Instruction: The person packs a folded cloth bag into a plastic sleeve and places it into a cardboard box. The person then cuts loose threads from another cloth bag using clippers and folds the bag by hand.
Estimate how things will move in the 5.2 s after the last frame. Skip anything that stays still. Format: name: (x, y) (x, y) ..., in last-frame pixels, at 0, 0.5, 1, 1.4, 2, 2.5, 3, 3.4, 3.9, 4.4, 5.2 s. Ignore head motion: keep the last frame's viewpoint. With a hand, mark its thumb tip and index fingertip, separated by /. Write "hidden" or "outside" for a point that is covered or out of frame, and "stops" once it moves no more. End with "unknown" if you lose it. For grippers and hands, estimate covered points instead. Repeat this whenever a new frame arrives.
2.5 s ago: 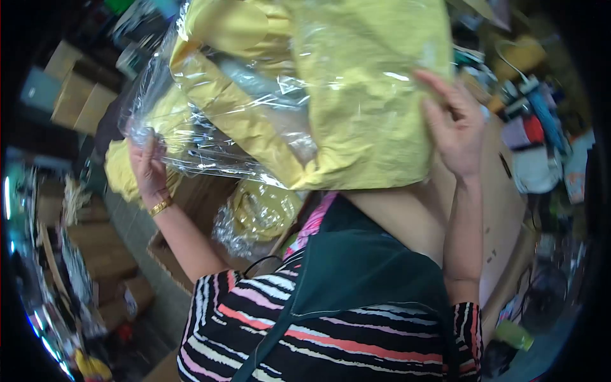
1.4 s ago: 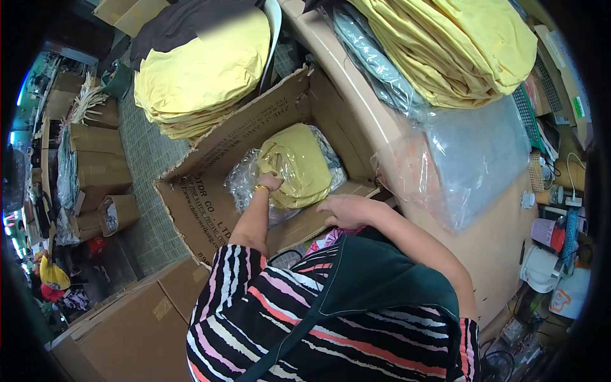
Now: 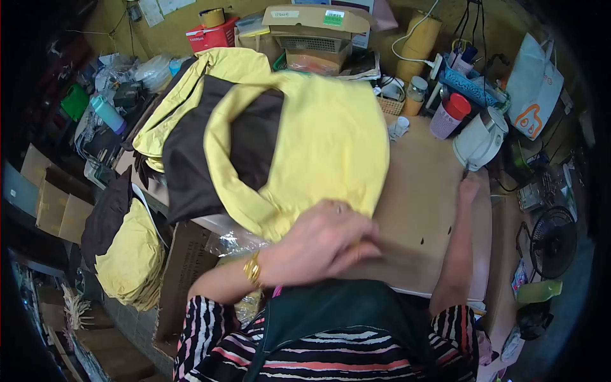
yellow cloth bag with brown lining: (284, 153) (324, 194) (372, 207) (366, 204) (373, 198) stops
black thread clippers: (465, 173) (382, 244) (393, 235) (367, 238) (404, 219) (405, 220) (404, 220) (403, 221) stops
left hand: (370, 251)/(366, 239) outside (357, 264)/(372, 251) (479, 352)/(501, 323) (359, 307)/(362, 300) (351, 300)/(347, 297) (350, 294)/(344, 290) (353, 285)/(354, 273) (351, 288)/(349, 280) (364, 315)/(375, 307) (358, 363)/(364, 364)
right hand: (461, 173)/(462, 175) (390, 243)/(382, 234) (380, 235)/(384, 222) (354, 238)/(358, 233) (390, 219)/(389, 220) (390, 221)/(389, 223) (389, 221)/(390, 224) (388, 223)/(389, 224) (384, 223)/(384, 224) stops

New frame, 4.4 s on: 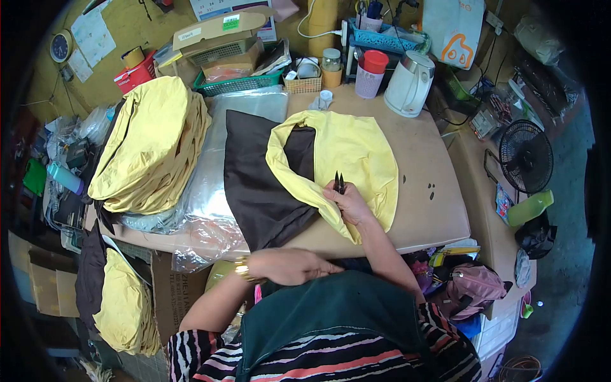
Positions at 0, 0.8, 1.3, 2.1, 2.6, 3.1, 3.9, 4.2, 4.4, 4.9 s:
black thread clippers: (339, 184) (340, 184) (351, 234) (319, 273) hidden hidden (395, 223) (409, 195) (434, 189) hidden
white tissue: hidden hidden hidden hidden hidden hidden (320, 225) (336, 236) (400, 252) (457, 242)
left hand: (328, 285)/(341, 275) (303, 330)/(312, 330) (305, 272)/(312, 269) (305, 276)/(322, 273) (315, 282)/(332, 270) (306, 259)/(312, 255) (324, 239)/(304, 186) (319, 229)/(323, 207) (320, 276)/(345, 236) (343, 319)/(403, 288)
right hand: (324, 191)/(326, 194) (324, 191)/(327, 194) (334, 245)/(333, 249) (315, 283)/(307, 279) (328, 291)/(334, 290) (326, 287)/(331, 280) (385, 224)/(354, 218) (383, 198)/(362, 208) (417, 187)/(395, 203) (532, 249)/(516, 250)

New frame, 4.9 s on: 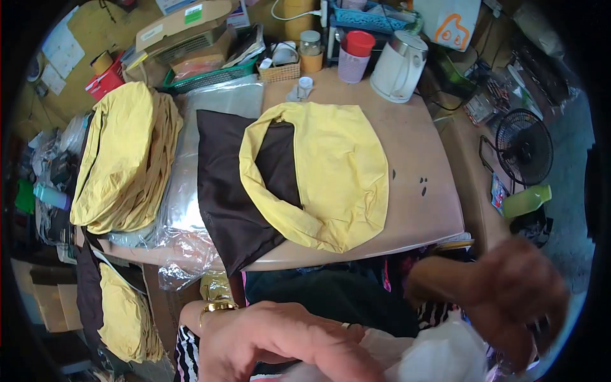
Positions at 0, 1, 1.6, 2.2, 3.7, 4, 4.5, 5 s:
black thread clippers: hidden hidden hidden hidden (407, 239) (373, 250) (398, 224) (384, 184)
white tissue: (430, 355) outside outside outside (325, 272) hidden hidden hidden

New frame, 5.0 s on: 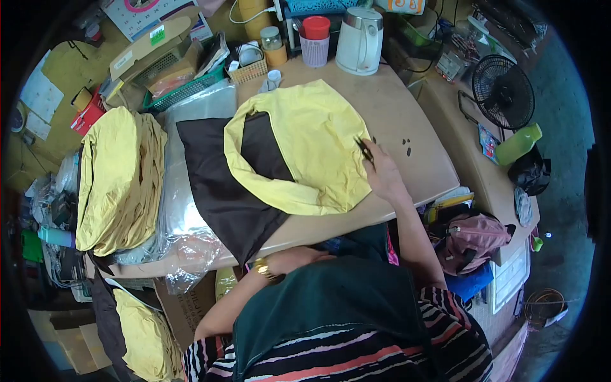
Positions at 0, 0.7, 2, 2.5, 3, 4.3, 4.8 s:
yellow cloth bag with brown lining: (280, 159) (280, 159) (280, 159) (282, 163) (299, 169) (306, 165) (261, 115)
black thread clippers: (365, 151) (384, 148) (384, 148) (387, 139) (291, 159) (310, 111) (367, 137)
left hand: (325, 261)/(334, 253) (268, 230)/(271, 233) (287, 232)/(282, 230) (287, 201)/(277, 180) (242, 196)/(245, 185) (215, 119)/(212, 124) (117, 75)/(129, 66)
right hand: (365, 156)/(368, 138) (458, 111)/(464, 109) (409, 128)/(414, 122) (392, 146)/(395, 139) (278, 177)/(286, 155) (295, 104)/(289, 108) (331, 40)/(332, 38)

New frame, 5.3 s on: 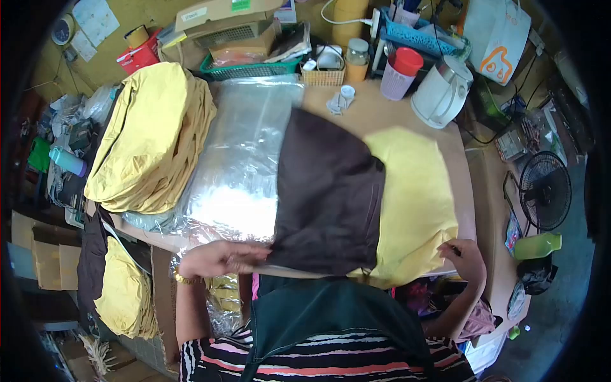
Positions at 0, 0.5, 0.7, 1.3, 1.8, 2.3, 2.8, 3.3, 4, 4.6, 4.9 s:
yellow cloth bag with brown lining: (368, 202) (367, 206) (365, 207) (356, 215) (353, 214) (351, 223) (353, 227) (352, 216) (355, 201) (359, 208) (356, 202)
black thread clippers: (454, 250) (381, 191) (377, 194) (338, 155) (330, 173) (330, 166) (319, 168) (358, 148) (428, 136) (438, 116) (432, 117)
left hand: (247, 253)/(255, 247) (303, 147)/(278, 141) (320, 133)/(299, 135) (311, 181)/(306, 151) (293, 172)/(291, 145) (280, 166)/(283, 173) (291, 165)/(294, 173) (242, 150)/(258, 155) (177, 158)/(185, 154) (293, 184)/(297, 179) (237, 176)/(246, 182)
right hand: (446, 253)/(444, 248) (382, 188)/(381, 182) (378, 196)/(377, 187) (315, 167)/(327, 170) (308, 185)/(330, 178) (331, 186)/(340, 162) (331, 185)/(338, 188) (334, 157)/(340, 155) (411, 127)/(407, 133) (422, 108)/(421, 118) (414, 110)/(414, 112)

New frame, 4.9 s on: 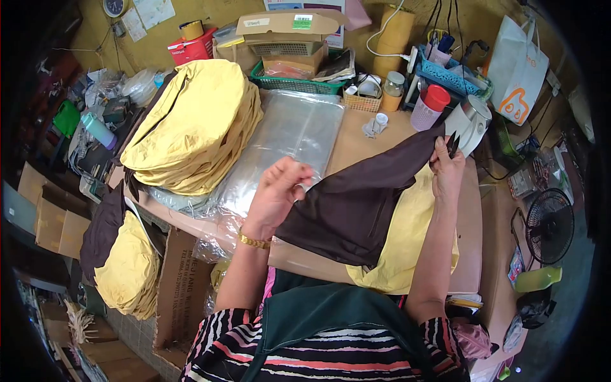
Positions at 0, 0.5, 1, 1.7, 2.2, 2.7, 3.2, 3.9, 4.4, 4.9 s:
yellow cloth bag with brown lining: (380, 215) (380, 215) (378, 216) (373, 216) (370, 222) (375, 221) (374, 224) (377, 219) (393, 201) (397, 187)
black thread clippers: (453, 145) (453, 145) (442, 142) (341, 181) (376, 180) (386, 188) (338, 188) (372, 188) (377, 162) (358, 156)
left hand: (295, 166)/(301, 173) (336, 179)/(338, 173) (324, 188)/(320, 195) (311, 176)/(317, 184) (325, 189)/(327, 182) (306, 182)/(313, 188) (314, 184)/(323, 189) (267, 160)/(278, 164) (326, 188)/(335, 197) (331, 239)/(326, 250)
right hand: (439, 137)/(439, 139) (439, 135)/(437, 137) (428, 136)/(427, 140) (344, 191)/(355, 185) (360, 176)/(369, 165) (375, 185)/(379, 183) (344, 196)/(352, 193) (362, 186)/(377, 177) (368, 161)/(372, 163) (356, 155)/(361, 157)

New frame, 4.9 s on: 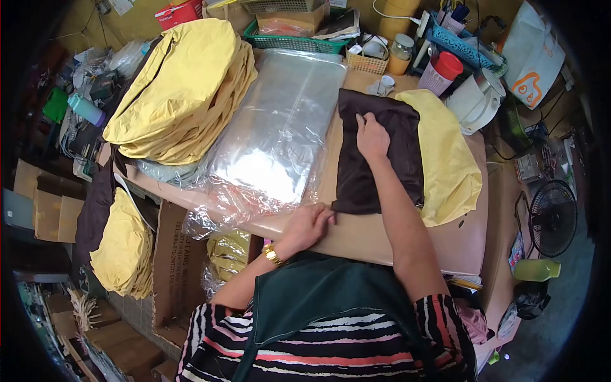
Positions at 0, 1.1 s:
black thread clippers: (363, 119) (350, 186)
left hand: (332, 211)/(326, 222) (325, 188)/(324, 202)
right hand: (360, 118)/(365, 120) (341, 190)/(343, 184)

